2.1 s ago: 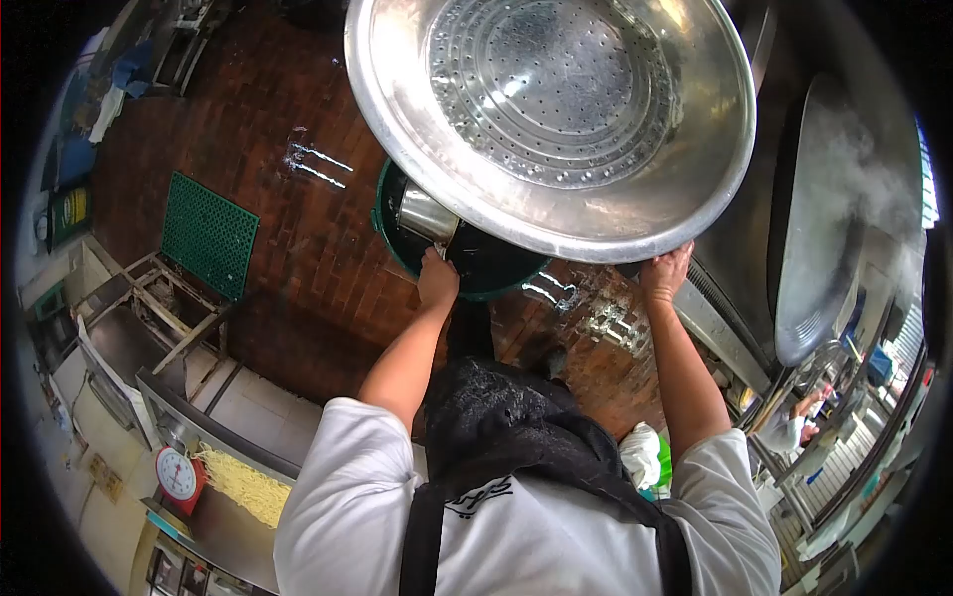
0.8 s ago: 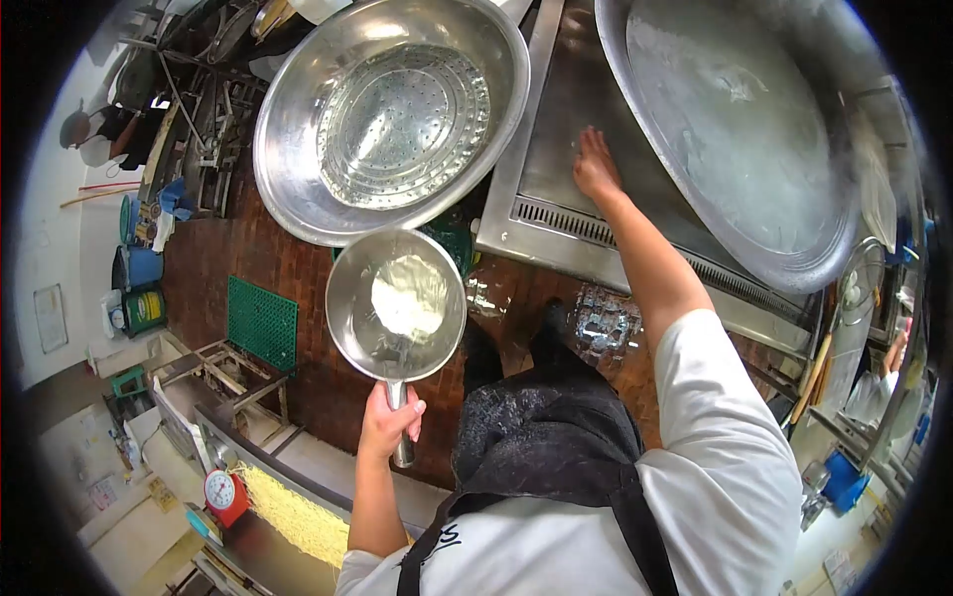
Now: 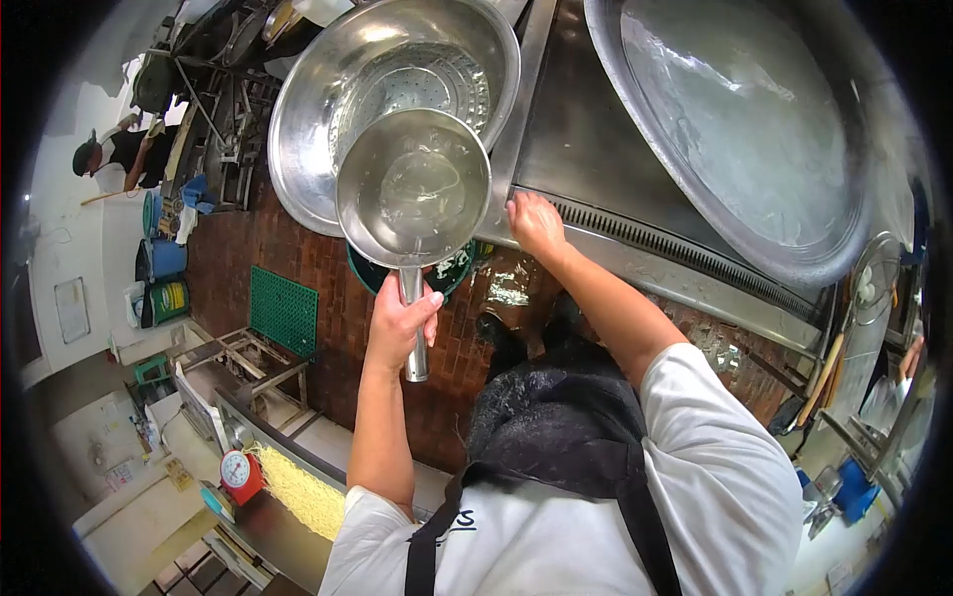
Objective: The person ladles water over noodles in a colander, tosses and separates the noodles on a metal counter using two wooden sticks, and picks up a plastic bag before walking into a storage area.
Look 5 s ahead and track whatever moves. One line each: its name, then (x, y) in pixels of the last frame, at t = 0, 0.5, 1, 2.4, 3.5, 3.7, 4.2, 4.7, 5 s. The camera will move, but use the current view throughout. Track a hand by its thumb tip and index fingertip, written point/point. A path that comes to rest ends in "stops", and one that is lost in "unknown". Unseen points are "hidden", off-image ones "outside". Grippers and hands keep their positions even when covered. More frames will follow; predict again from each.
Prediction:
steel water dipper with handle: (414, 189) (421, 179) (436, 157) (458, 140) (374, 180) (313, 242) (317, 306) (373, 274) (410, 268)
left hand: (439, 296)/(429, 277) (447, 284)/(434, 269) (449, 257)/(434, 254) (453, 231)/(432, 197) (421, 258)/(404, 249) (372, 301)/(355, 296) (350, 331)/(353, 338) (392, 308)/(381, 301) (422, 296)/(411, 292)
right hand: (505, 207)/(517, 205) (542, 184)/(538, 176) (522, 204)/(518, 199) (557, 189)/(556, 187) (531, 212)/(524, 203) (626, 198)/(627, 187) (589, 219)/(588, 224) (541, 212)/(563, 208) (603, 206)/(617, 214)

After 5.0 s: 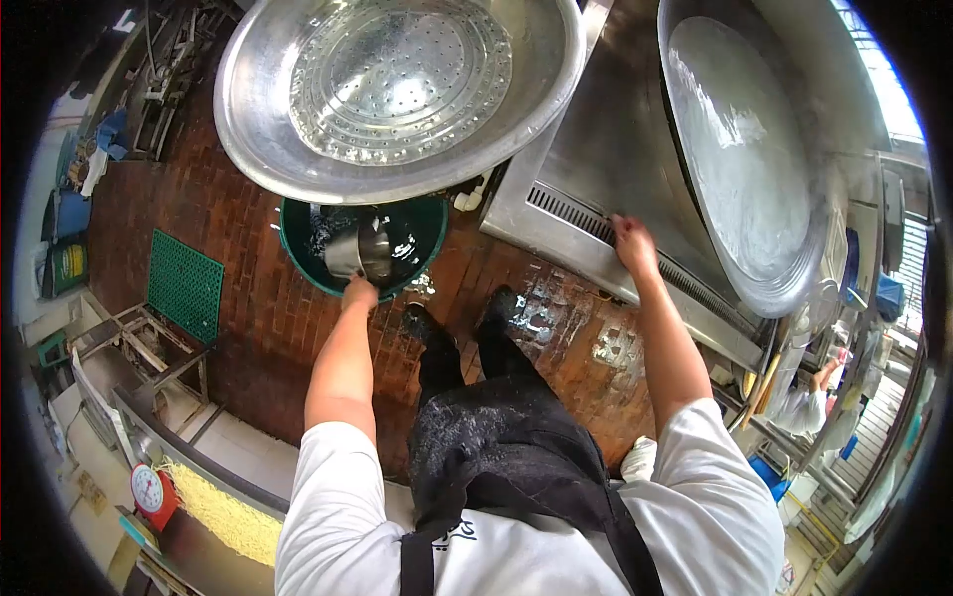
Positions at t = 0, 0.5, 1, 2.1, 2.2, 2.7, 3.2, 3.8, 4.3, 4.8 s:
steel water dipper with handle: (357, 250) (367, 242) (362, 263) (826, 213) (849, 221) (816, 164) (313, 281) (372, 241) (384, 236) (423, 299)
left hand: (369, 285)/(354, 279) (379, 274)/(368, 270) (376, 329)/(365, 321) (782, 281)/(773, 245) (808, 282)/(806, 247) (747, 275)/(770, 228) (360, 342)/(344, 333) (373, 259)/(369, 255) (378, 284)/(372, 270) (441, 389)/(422, 380)
right hand: (614, 217)/(620, 227) (554, 236)/(572, 215) (519, 216)/(535, 204) (732, 235)/(731, 220) (730, 250)/(726, 234) (719, 338)/(730, 330) (505, 219)/(534, 199) (504, 217)/(532, 198) (503, 217)/(531, 198) (535, 233)/(544, 206)

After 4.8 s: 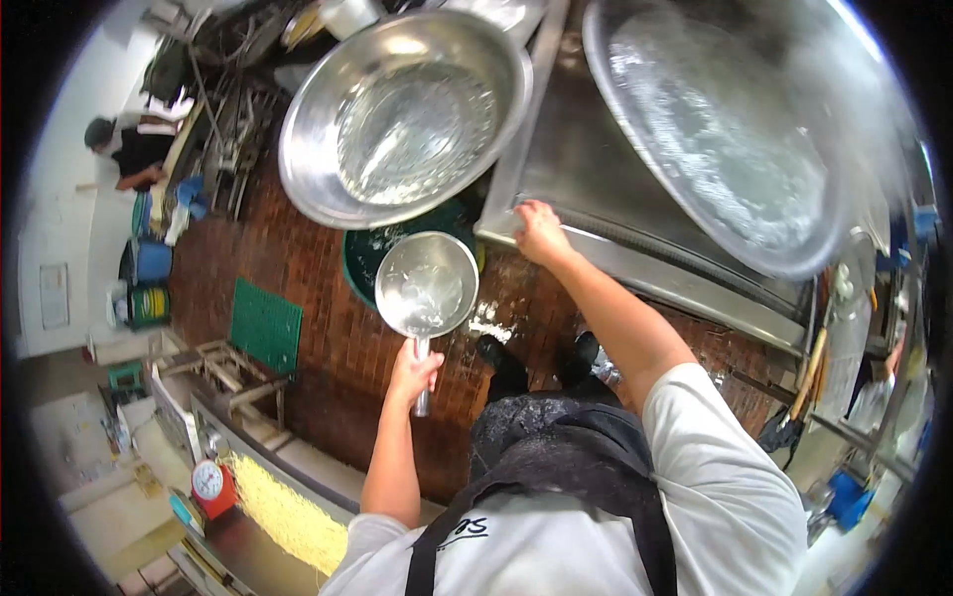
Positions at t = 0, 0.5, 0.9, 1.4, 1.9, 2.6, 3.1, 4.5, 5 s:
steel water dipper with handle: (426, 285) (678, 177) (744, 86) (703, 46) (363, 292) (395, 278) (414, 270) (799, 47) (458, 173)
left hand: (442, 355)/(429, 349) (646, 290)/(639, 265) (732, 161)/(720, 136) (685, 149)/(677, 112) (394, 334)/(382, 329) (431, 297)/(430, 288) (425, 318)/(418, 308) (773, 121)/(763, 90) (487, 274)/(465, 257)
right hand: (515, 232)/(521, 210) (693, 203)/(693, 189) (732, 206)/(733, 188) (673, 194)/(674, 174) (498, 230)/(516, 202) (499, 230)/(514, 204) (498, 229)/(514, 206) (731, 178)/(731, 161) (554, 228)/(557, 209)

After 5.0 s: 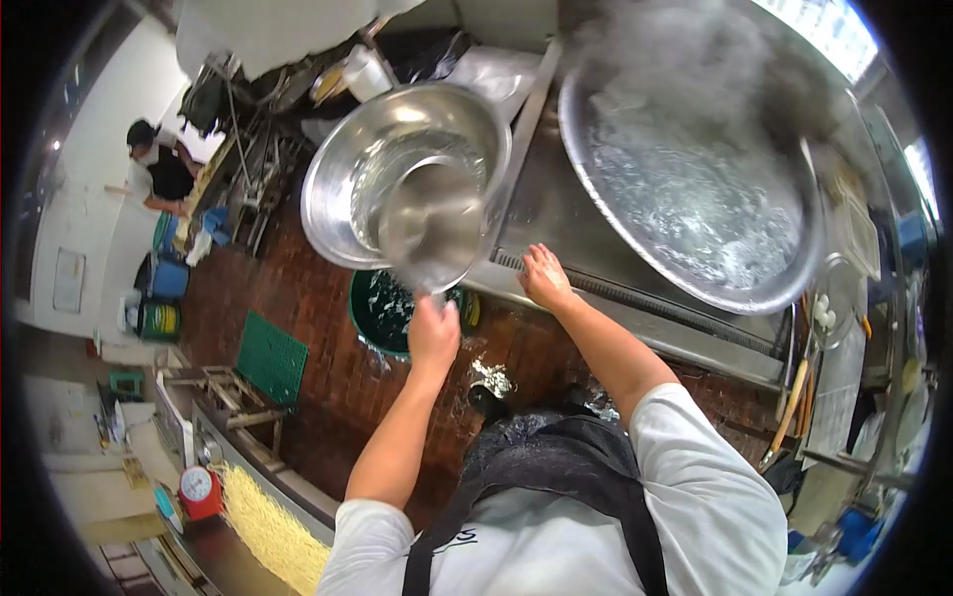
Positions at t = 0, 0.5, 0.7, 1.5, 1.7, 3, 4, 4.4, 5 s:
steel water dipper with handle: (433, 223) (383, 314) (389, 315) (412, 312) (404, 314) (728, 68) (383, 313) (397, 314) (418, 315)
left hand: (452, 302)/(436, 289) (393, 340)/(391, 344) (401, 328)/(397, 330) (407, 350)/(404, 341) (411, 362)/(404, 356) (680, 131)/(677, 96) (393, 339)/(386, 337) (421, 326)/(418, 317) (405, 333)/(404, 327)
right hand: (523, 275)/(527, 259) (482, 272)/(492, 259) (484, 272)/(495, 259) (483, 270)/(494, 258) (482, 270)/(493, 257) (689, 205)/(693, 191) (475, 262)/(498, 249) stops

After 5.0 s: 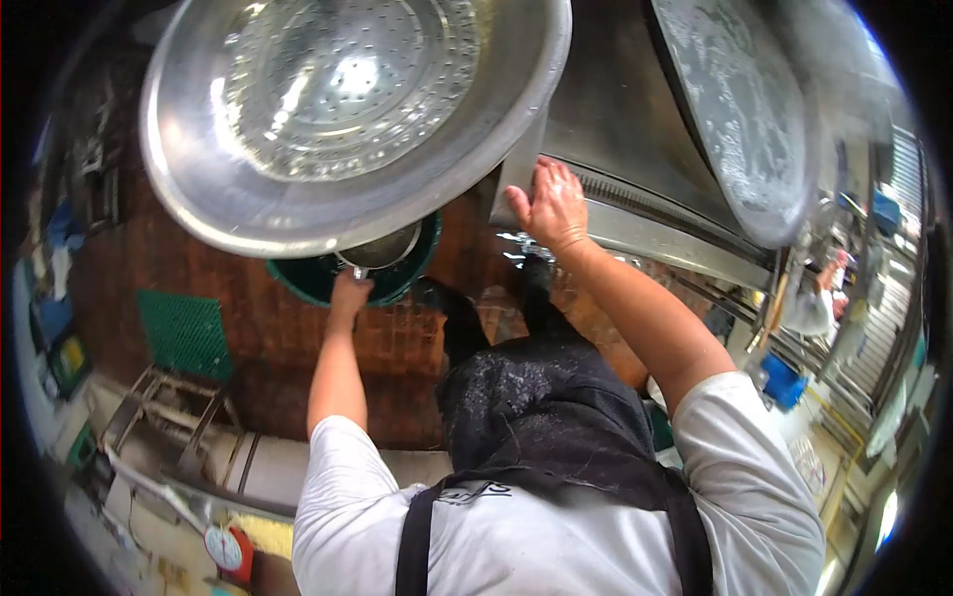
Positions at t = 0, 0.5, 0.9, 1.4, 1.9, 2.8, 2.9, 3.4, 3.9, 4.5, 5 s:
steel water dipper with handle: (377, 246) (464, 305) (772, 274) (908, 177) hidden (321, 250) (330, 240) (325, 258) (318, 282) (158, 374) (208, 206)
left hand: (369, 280)/(360, 267) (491, 385)/(472, 376) (715, 390)/(711, 367) (877, 224)/(874, 193) (879, 236)/(898, 199) (347, 278)/(338, 276) (348, 260)/(339, 260) (378, 231)/(372, 222) (351, 345)/(340, 336) (230, 450)/(212, 434) (277, 314)/(262, 300)
right hand: (511, 189)/(537, 164) (526, 198)/(541, 164) (733, 159)/(746, 137) (757, 163)/(760, 139) (737, 134)/(761, 105) (489, 185)/(526, 141) (489, 185)/(526, 143) (495, 190)/(526, 150) (488, 186)/(525, 143) (235, 278)/(214, 242) (409, 191)/(417, 194)

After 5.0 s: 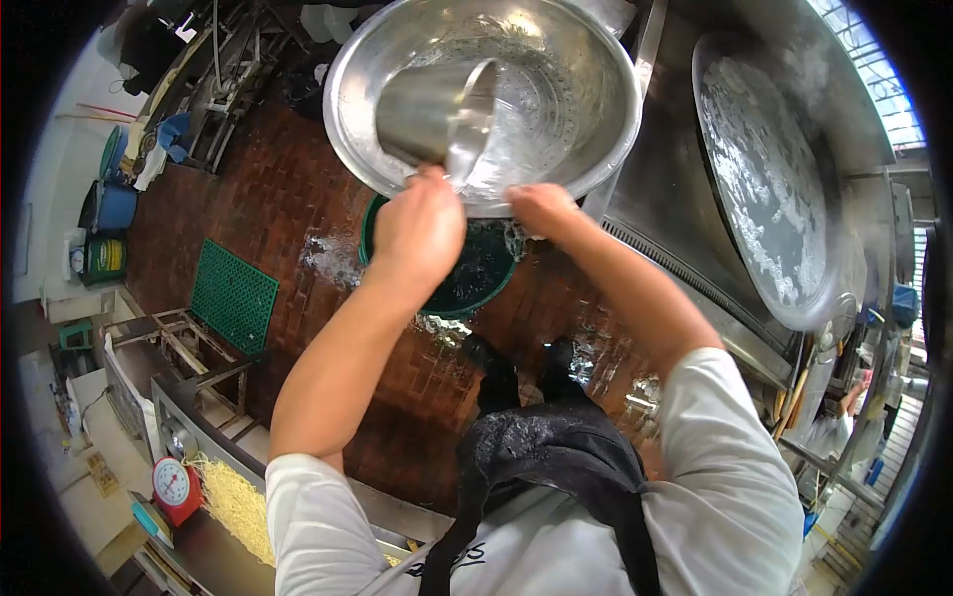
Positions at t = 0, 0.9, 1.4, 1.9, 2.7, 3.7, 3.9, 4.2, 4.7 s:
steel water dipper with handle: (436, 115) (394, 252) (419, 259) (444, 266) (595, 94) (693, 135) (718, 176) (730, 176) (660, 206)
left hand: (438, 197)/(427, 189) (411, 286)/(397, 280) (456, 258)/(443, 247) (442, 300)/(437, 287) (576, 190)/(561, 172) (671, 173)/(658, 158) (699, 219)/(689, 208) (705, 235)/(698, 215) (636, 257)/(622, 237)
right hand: (518, 201)/(522, 207) (587, 231)/(605, 212) (587, 232)/(603, 211) (589, 231)/(607, 212) (644, 272)/(657, 242) (646, 272)/(656, 248) (646, 273)/(656, 253) (650, 280)/(659, 256) (648, 301)/(649, 266)

